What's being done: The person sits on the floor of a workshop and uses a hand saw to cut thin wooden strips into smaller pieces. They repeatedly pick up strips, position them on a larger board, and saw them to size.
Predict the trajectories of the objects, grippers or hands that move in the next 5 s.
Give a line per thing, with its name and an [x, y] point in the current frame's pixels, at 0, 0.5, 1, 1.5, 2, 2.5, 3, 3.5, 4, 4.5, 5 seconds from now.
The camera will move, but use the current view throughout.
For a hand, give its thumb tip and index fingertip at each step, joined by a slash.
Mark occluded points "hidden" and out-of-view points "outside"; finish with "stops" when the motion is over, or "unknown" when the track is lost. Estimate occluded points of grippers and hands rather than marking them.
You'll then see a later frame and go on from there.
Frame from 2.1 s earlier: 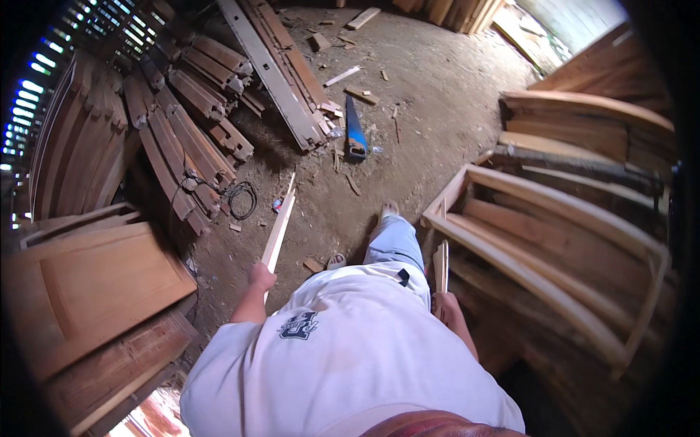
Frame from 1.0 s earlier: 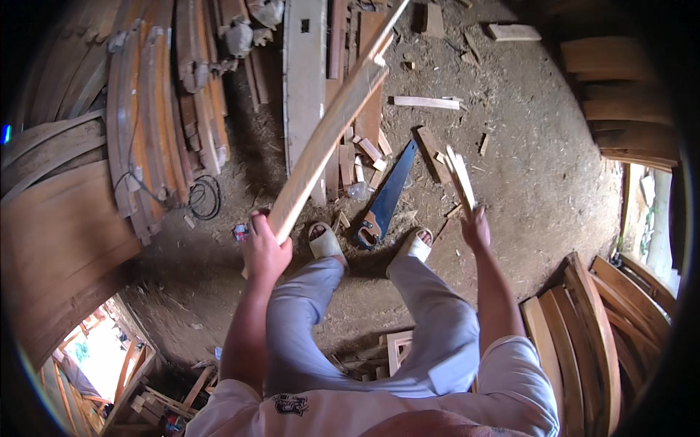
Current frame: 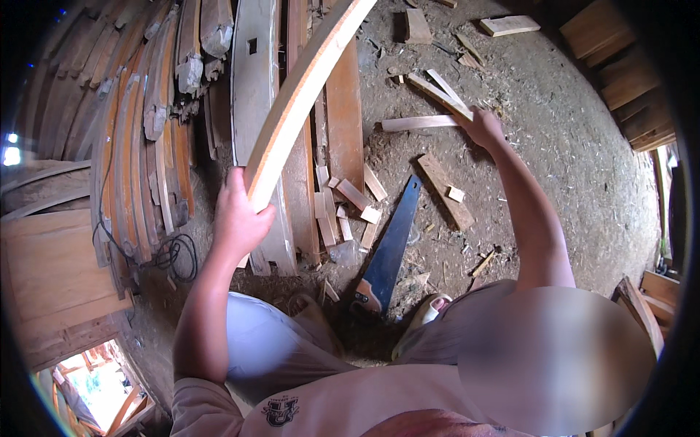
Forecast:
long pale wooden strip with jagged end: [290, 104] [330, 95] [323, 110] [288, 127] [282, 131] [280, 146] [275, 151] [272, 148] [272, 155] [278, 152] [292, 134]
bunch of thin wooden offcuts: [451, 104] [465, 128] stops
bundle of long wooden slats: [306, 87] [351, 117] [349, 120] [387, 131] [445, 142] [464, 220] [465, 226] [455, 217] stops
flat pale wooden strip: hidden hidden hidden hidden hidden hidden [474, 219] [477, 197] [450, 128] [469, 103] [455, 108]
left hand: [265, 200]/[248, 174] [323, 206]/[327, 173] [314, 177]/[310, 173] [290, 164]/[287, 175] [279, 167]/[272, 176] [287, 164]/[278, 174] [279, 168]/[272, 178] [274, 169]/[266, 177] [281, 166]/[278, 171] [286, 165]/[281, 168] [285, 168]/[279, 164]
right hand: [460, 130]/[470, 105] [329, 101]/[325, 102] [332, 105]/[329, 103] [383, 91]/[386, 89] [437, 106]/[436, 105] [475, 261]/[477, 245] [475, 236]/[487, 222] [472, 205]/[476, 192] [469, 91]/[463, 90] [500, 89]/[490, 81] [482, 97]/[477, 84]

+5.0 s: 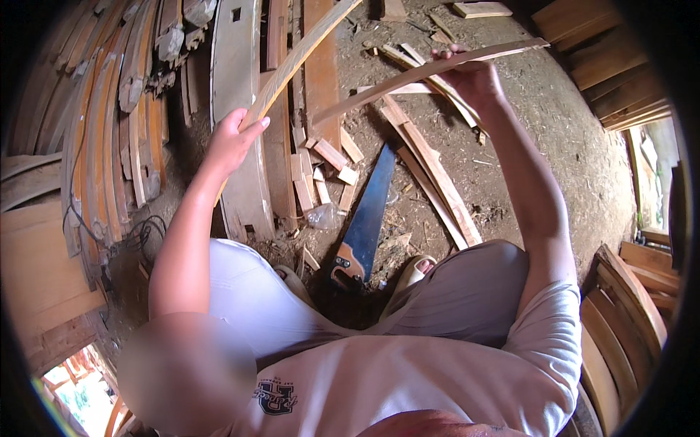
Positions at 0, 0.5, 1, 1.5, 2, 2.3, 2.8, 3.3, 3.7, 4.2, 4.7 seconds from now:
long pale wooden strip with jagged end: [273, 90] [329, 81] [344, 86] [351, 79] [355, 79] [349, 78] [380, 63] [384, 64] [381, 68] [344, 111] [320, 97]
flat pale wooden strip: [432, 69] [376, 84] [359, 85] [302, 96] [302, 97] [290, 99] [386, 46] [407, 45] [410, 52] [362, 117] [459, 164]
left hand: [266, 121]/[258, 120] [298, 122]/[287, 114] [315, 125]/[300, 104] [329, 93]/[323, 79] [338, 94]/[334, 85] [334, 97]/[325, 85] [311, 108]/[301, 84] [313, 119]/[301, 103] [313, 122]/[300, 109] [311, 122]/[294, 130] [298, 116]/[283, 118]
right hand: [458, 60]/[452, 48] [394, 62]/[384, 62] [407, 57]/[389, 56] [441, 47]/[428, 47] [438, 51]/[428, 50] [431, 50]/[421, 51] [413, 44]/[393, 53] [390, 52]/[371, 65] [381, 54]/[371, 66] [378, 85]/[368, 95] [443, 160]/[448, 159]

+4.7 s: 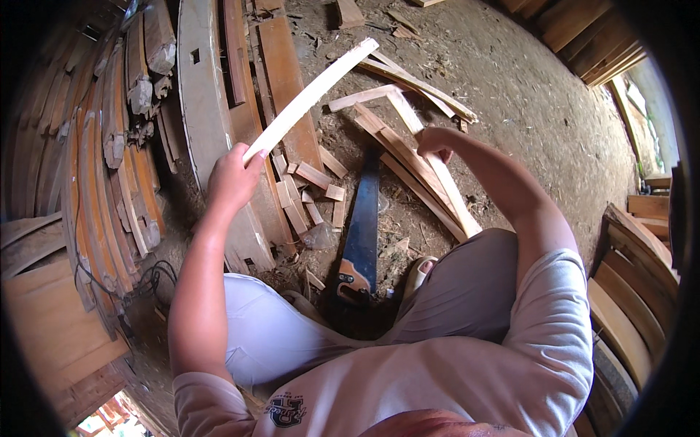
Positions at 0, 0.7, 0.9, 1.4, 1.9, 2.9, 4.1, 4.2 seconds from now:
long pale wooden strip with jagged end: [280, 127] [279, 133] [294, 134] [299, 134] [269, 129] [256, 161] [245, 120] [242, 122]
flat pale wooden strip: [433, 158] [414, 146] [385, 138] [413, 138] [356, 160] [365, 202] stops
short flat wooden slat: [362, 97] [362, 97] [362, 97] [362, 97] [362, 97] [354, 90] [212, 180] [207, 187]
left hand: [263, 152]/[250, 156] [257, 159]/[256, 163] [267, 169]/[276, 166] [281, 164]/[283, 163] [257, 163]/[256, 160] [214, 231]/[222, 230] [239, 115]/[256, 121] [239, 116]/[256, 122]
right hand: [421, 156]/[427, 153] [400, 120]/[401, 124] [389, 91]/[390, 98] [419, 87]/[422, 94] [379, 131]/[378, 133] [394, 93]/[386, 88] [281, 150]/[273, 151] [280, 153]/[272, 154]

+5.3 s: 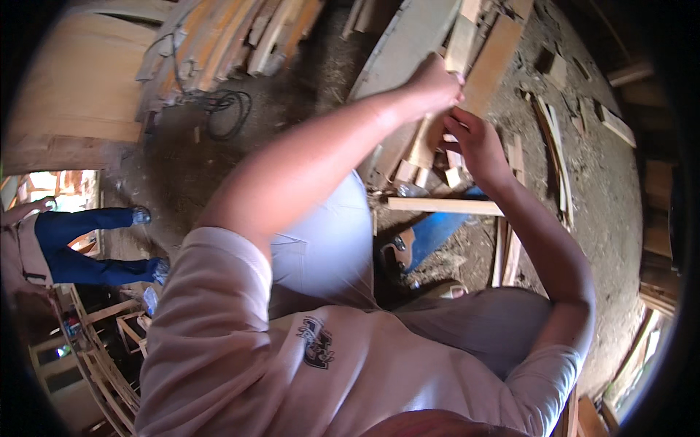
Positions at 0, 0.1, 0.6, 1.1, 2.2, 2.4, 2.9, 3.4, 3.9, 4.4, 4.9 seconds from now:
long pale wooden strip with jagged end: [454, 66] [467, 38] [472, 59] [454, 70] [471, 39] [472, 40] [463, 73] [473, 49] [466, 43] [498, 53] [484, 57]
short flat wooden slat: [440, 109] [453, 103] [451, 106] [442, 116] [449, 91] [450, 92] [453, 109] [453, 107] [446, 102] [469, 100] [464, 90]
left hand: [467, 87]/[458, 80] [472, 96]/[468, 79] [464, 82]/[451, 63] [465, 61]/[469, 76] [464, 58]/[469, 67] [467, 59]/[475, 68] [470, 69]/[476, 83] [487, 84]/[464, 83] [485, 70]/[461, 74] [514, 85]/[483, 75] [515, 82]/[485, 76]
right hand: [450, 122]/[440, 121] [454, 120]/[443, 117] [451, 121]/[445, 115] [448, 116]/[434, 116] [429, 126]/[428, 117] [432, 128]/[431, 115] [447, 130]/[439, 121] [437, 145]/[449, 148] [426, 152]/[441, 154] [435, 142]/[443, 128] [428, 147]/[445, 137]

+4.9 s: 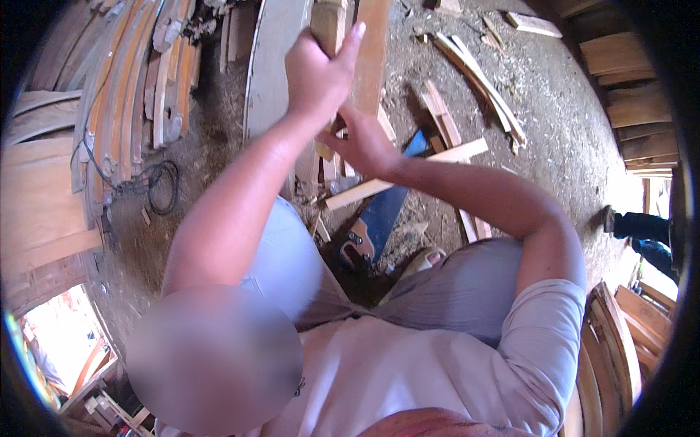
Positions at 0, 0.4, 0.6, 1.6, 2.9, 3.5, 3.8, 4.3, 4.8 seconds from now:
hand saw with blue blade: [383, 210] [383, 210] [383, 210] [402, 195] [336, 9] [307, 18] [310, 28] [340, 34] [345, 31]
long pale wooden strip with jagged end: [328, 27] [288, 38] [272, 52] [324, 45] [328, 37] [316, 33] [302, 32] [325, 33] [328, 30]
short flat wooden slat: [326, 71] [278, 70] [262, 77] [302, 80] [283, 88] [270, 87] [264, 84] [276, 83] [277, 79]
left hand: [365, 33]/[337, 46] [318, 41]/[286, 51] [303, 49]/[271, 61] [331, 60]/[305, 66] [315, 55]/[306, 58] [302, 53]/[296, 56] [290, 54]/[286, 54] [306, 52]/[307, 50] [310, 49]/[312, 49]
right hand: [322, 142]/[335, 123] [439, 142]/[444, 136] [405, 234]/[411, 226] [381, 269]/[409, 265] [399, 66]/[405, 68] [373, 75]/[368, 34] [388, 90]/[367, 39] [421, 111]/[400, 52] [426, 117]/[408, 54]

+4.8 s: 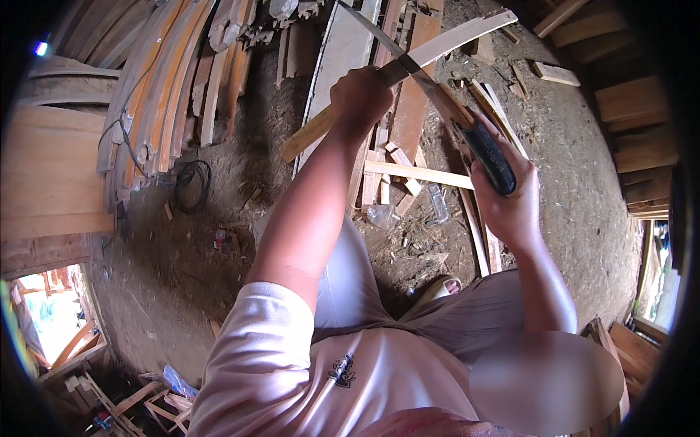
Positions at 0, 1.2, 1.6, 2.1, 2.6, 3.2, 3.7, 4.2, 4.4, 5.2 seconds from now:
hand saw with blue blade: [429, 87] [404, 60] [425, 96] [431, 70] [439, 108] [457, 67] [491, 72] [523, 85] [526, 85] [544, 110]
long pale wooden strip with jagged end: [394, 71] [388, 68] [352, 64] [402, 82] [336, 63] [390, 87] [397, 85] [369, 110] [361, 120] [348, 124]
short flat wooden slat: [342, 106] [335, 106] [310, 103] [348, 112] [298, 110] [333, 119] [334, 112] [318, 130] [313, 137] [298, 137]
left hand: [377, 85]/[376, 85] [368, 81]/[359, 83] [343, 78]/[333, 78] [385, 90]/[379, 90] [330, 79]/[320, 80] [375, 100]/[364, 97] [376, 97]/[362, 92] [369, 123]/[351, 113] [358, 129]/[346, 114] [343, 131]/[330, 113]
right hand: [481, 170]/[475, 119] [457, 126]/[446, 76] [495, 168]/[478, 107] [473, 123]/[466, 76] [508, 182]/[490, 116] [490, 129]/[490, 77] [521, 129]/[525, 82] [542, 129]/[547, 95] [548, 123]/[554, 92] [565, 128]/[567, 95]

